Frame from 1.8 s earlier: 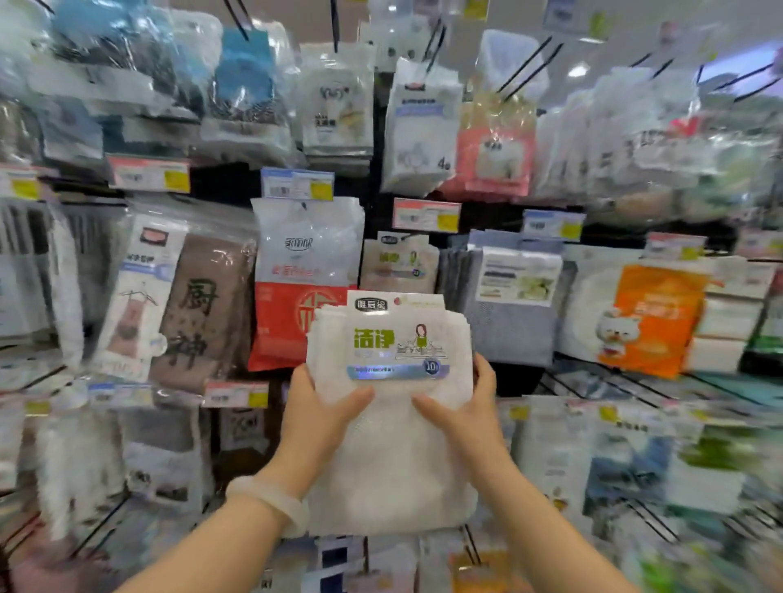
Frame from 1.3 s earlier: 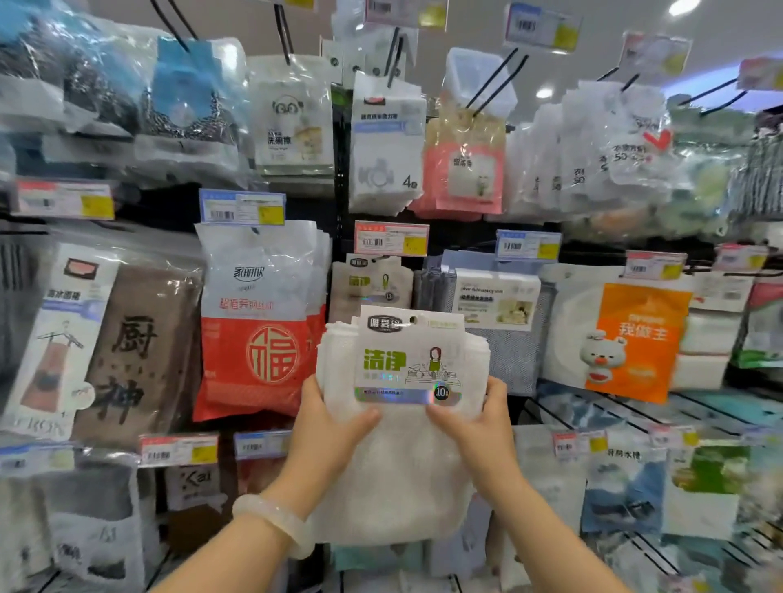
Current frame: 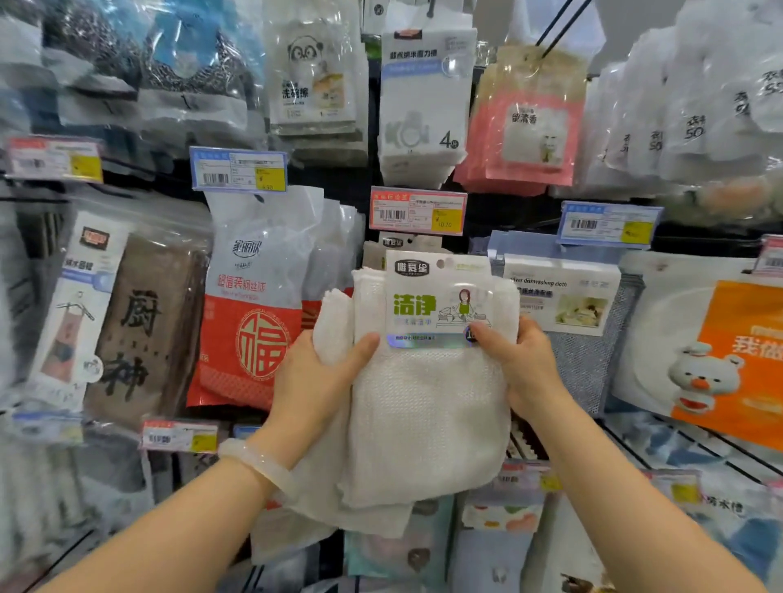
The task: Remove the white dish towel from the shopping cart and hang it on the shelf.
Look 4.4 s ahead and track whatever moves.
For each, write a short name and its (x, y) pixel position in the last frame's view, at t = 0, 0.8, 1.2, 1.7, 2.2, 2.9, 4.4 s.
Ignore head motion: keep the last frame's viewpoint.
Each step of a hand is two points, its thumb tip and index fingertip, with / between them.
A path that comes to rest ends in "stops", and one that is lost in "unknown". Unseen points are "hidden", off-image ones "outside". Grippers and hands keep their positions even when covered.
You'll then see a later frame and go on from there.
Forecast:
white dish towel with green label: (431, 381) (420, 325) (417, 318) (418, 330) (417, 334) (418, 325) (414, 251)
white dish towel with green label: (325, 434) (309, 452) (311, 458) (308, 463) (303, 468) (303, 464) (407, 365)
left hand: (376, 336)/(348, 336) (386, 361)/(338, 275) (378, 354)/(322, 274) (374, 361)/(324, 281) (371, 360)/(334, 287) (359, 372)/(337, 305) (389, 316)/(342, 261)
right hand: (470, 326)/(480, 311) (452, 283)/(466, 273) (450, 272)/(464, 268) (450, 283)/(464, 277) (451, 288)/(465, 281) (390, 328)/(417, 268) (445, 297)/(458, 276)

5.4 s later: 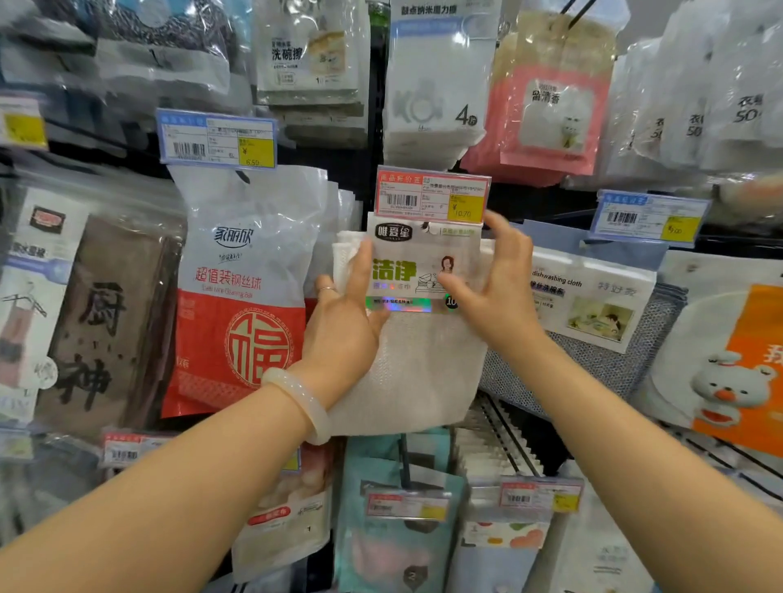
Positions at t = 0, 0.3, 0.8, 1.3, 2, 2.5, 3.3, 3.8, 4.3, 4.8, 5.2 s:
white dish towel with green label: (412, 330) (413, 323) (414, 315) stops
left hand: (387, 301)/(366, 232) (388, 322)/(368, 235) (395, 333)/(394, 256) (392, 395)/(381, 318) outside/(137, 547) outside unknown
right hand: (438, 273)/(480, 214) (435, 326)/(434, 262) (409, 327)/(420, 262) (406, 395)/(406, 337) outside/(144, 565) outside outside outside outside outside outside

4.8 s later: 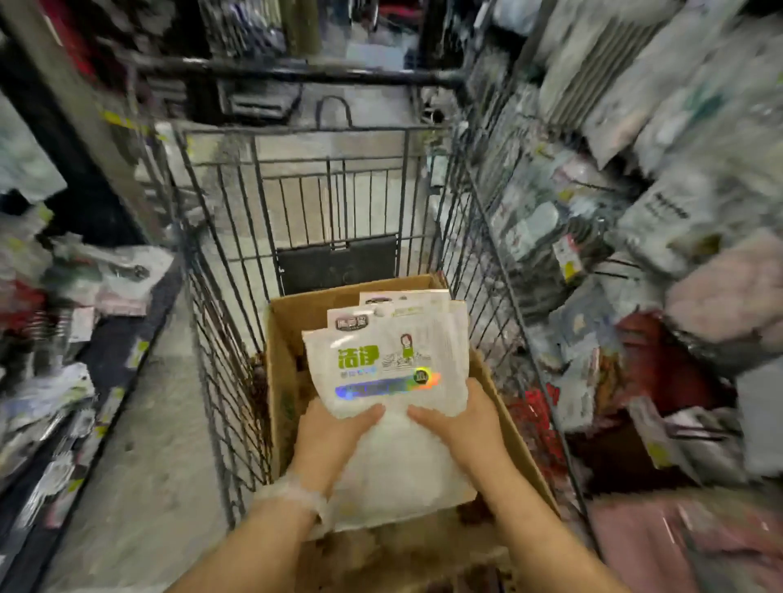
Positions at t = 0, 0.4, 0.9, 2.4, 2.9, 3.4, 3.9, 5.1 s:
white dish towel with green label: (401, 394) outside hidden hidden hidden hidden hidden hidden
white dish towel with green label: (389, 418) outside hidden hidden hidden hidden hidden hidden
left hand: (391, 412)/(374, 389) outside unknown
right hand: (411, 415)/(433, 389) outside unknown

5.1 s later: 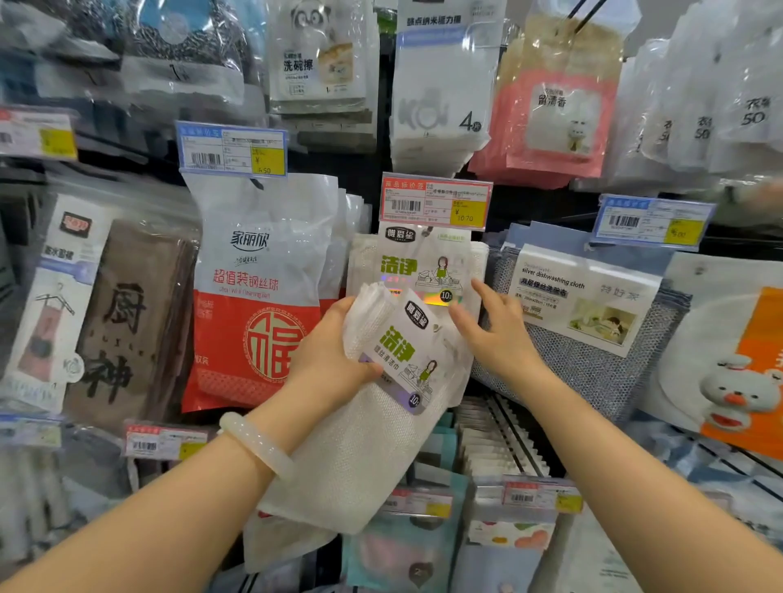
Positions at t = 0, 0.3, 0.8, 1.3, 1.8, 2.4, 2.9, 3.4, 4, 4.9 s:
white dish towel with green label: (365, 410) (378, 400) (418, 356) (422, 329) (420, 329) (417, 326) (411, 328) (411, 328) (414, 327) (416, 322)
silver-gray dishwashing cloth pack: (577, 333) (577, 333) (577, 333) (577, 333) (577, 333) (577, 333) (571, 337) (601, 348) (577, 347) (582, 339)
left hand: (384, 365)/(365, 294) (390, 350)/(366, 284) (398, 326)/(357, 241) (399, 306)/(364, 227) (403, 333)/(382, 251) (396, 366)/(391, 282) (489, 416)/(498, 341) (474, 407)/(460, 334) (391, 316)/(363, 271) (371, 402)/(388, 324)
right hand: (447, 304)/(470, 273) (448, 364)/(481, 300) (462, 307)/(489, 246) (467, 279)/(494, 222) (453, 292)/(481, 229) (437, 346)/(472, 275) (586, 363)/(659, 349) (654, 374)/(653, 348) (635, 340)/(626, 326) (478, 396)/(483, 355)

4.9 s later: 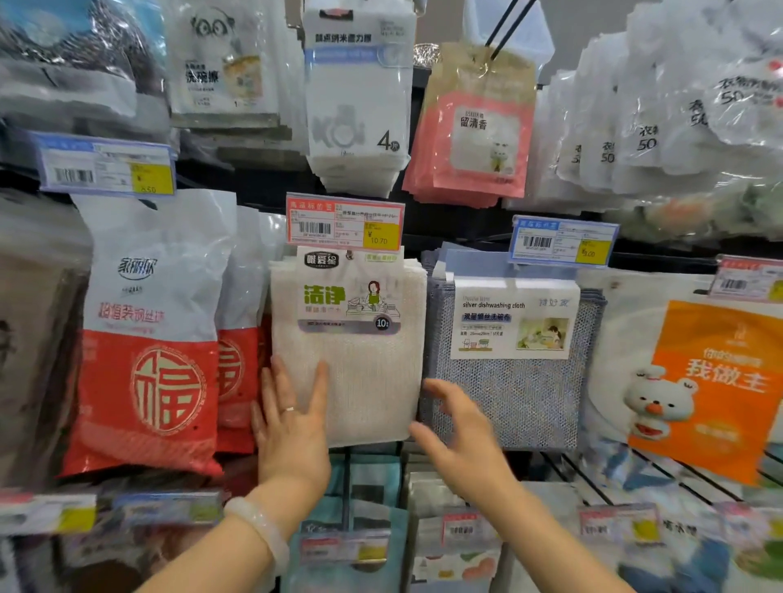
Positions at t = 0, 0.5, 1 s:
left hand: (299, 438)/(314, 352) (314, 469)/(312, 389) (370, 476)/(361, 403)
right hand: (410, 425)/(415, 381) (381, 418)/(399, 430) (449, 483)/(460, 460)

